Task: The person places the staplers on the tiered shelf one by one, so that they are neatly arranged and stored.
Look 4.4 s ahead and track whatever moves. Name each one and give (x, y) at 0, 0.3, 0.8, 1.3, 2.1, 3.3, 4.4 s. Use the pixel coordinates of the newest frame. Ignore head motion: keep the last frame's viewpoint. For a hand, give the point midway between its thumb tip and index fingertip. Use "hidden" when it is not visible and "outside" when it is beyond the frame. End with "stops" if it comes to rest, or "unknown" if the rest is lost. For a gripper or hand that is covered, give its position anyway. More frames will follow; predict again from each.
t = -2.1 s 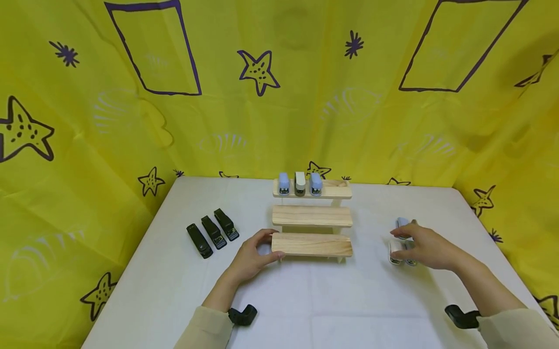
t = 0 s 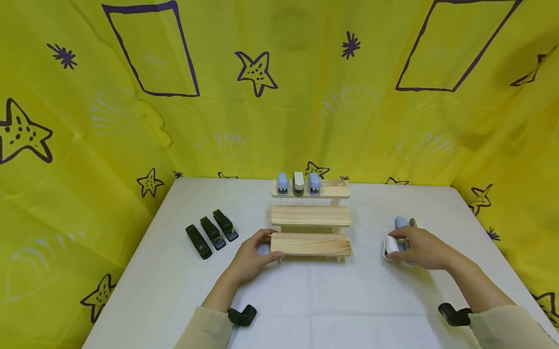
white mini stapler: (390, 246) (387, 243) (386, 234) (384, 225) (369, 203) (342, 186) (332, 183)
right hand: (393, 248) (389, 244) (387, 236) (384, 226) (370, 203) (345, 184) (333, 181)

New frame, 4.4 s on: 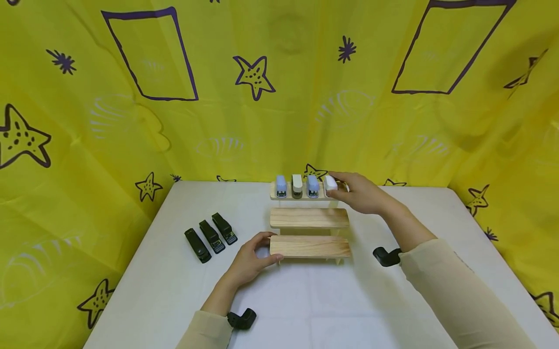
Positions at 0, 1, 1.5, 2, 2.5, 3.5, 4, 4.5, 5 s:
right hand: (331, 183) (330, 182) (335, 183) (347, 187) (362, 190) (391, 215) (400, 225) stops

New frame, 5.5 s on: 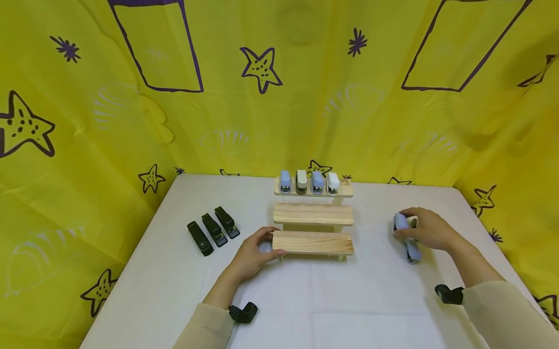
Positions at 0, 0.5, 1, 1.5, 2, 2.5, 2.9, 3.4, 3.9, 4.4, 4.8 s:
light blue mini stapler: (401, 225) (392, 222) (382, 219) (367, 217) (346, 215) (330, 217) (319, 217) (306, 216) (296, 214) (292, 212) (291, 211)
right hand: (401, 224) (392, 223) (382, 220) (368, 216) (348, 215) (331, 218) (321, 218) (307, 217) (297, 214) (293, 210) (293, 209)

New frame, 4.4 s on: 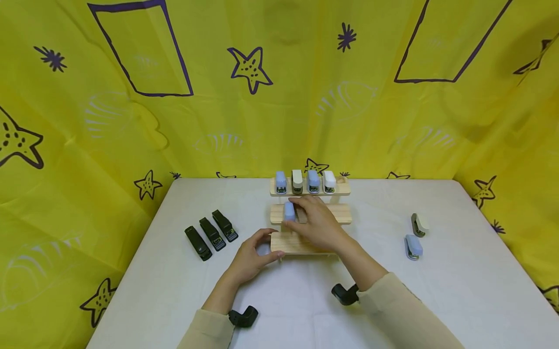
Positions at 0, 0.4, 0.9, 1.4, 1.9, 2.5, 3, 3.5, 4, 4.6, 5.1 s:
right hand: (290, 211) (290, 210) (290, 209) (295, 212) (317, 214) (370, 209) (403, 214) (416, 222) (420, 237) (415, 244) (412, 243)

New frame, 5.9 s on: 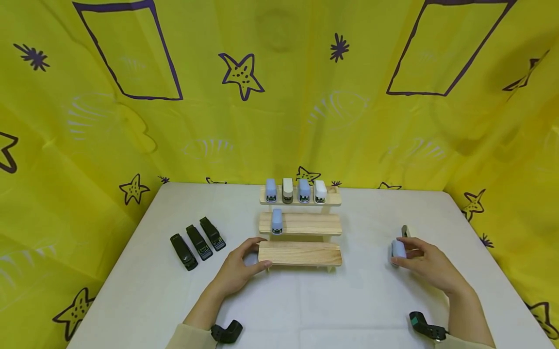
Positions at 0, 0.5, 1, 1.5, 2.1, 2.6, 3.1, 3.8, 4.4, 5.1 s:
light blue mini stapler: (397, 252) (395, 245) (389, 240) (378, 237) (364, 234) (351, 235) (334, 231) (312, 228) (299, 223) (294, 220)
right hand: (398, 251) (396, 244) (390, 239) (380, 234) (365, 233) (351, 234) (335, 232) (312, 228) (300, 221) (296, 219)

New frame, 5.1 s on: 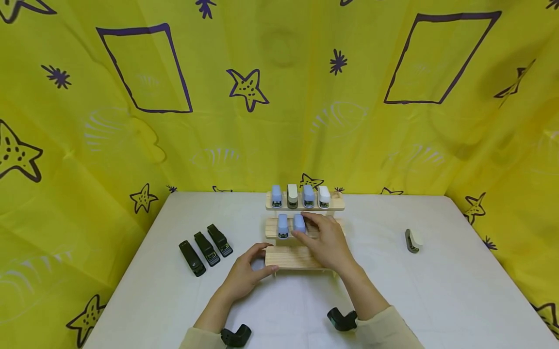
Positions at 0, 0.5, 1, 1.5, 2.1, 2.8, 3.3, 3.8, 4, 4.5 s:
right hand: (301, 224) (301, 223) (302, 224) (321, 226) (359, 224) (397, 226) (409, 231) (418, 236) stops

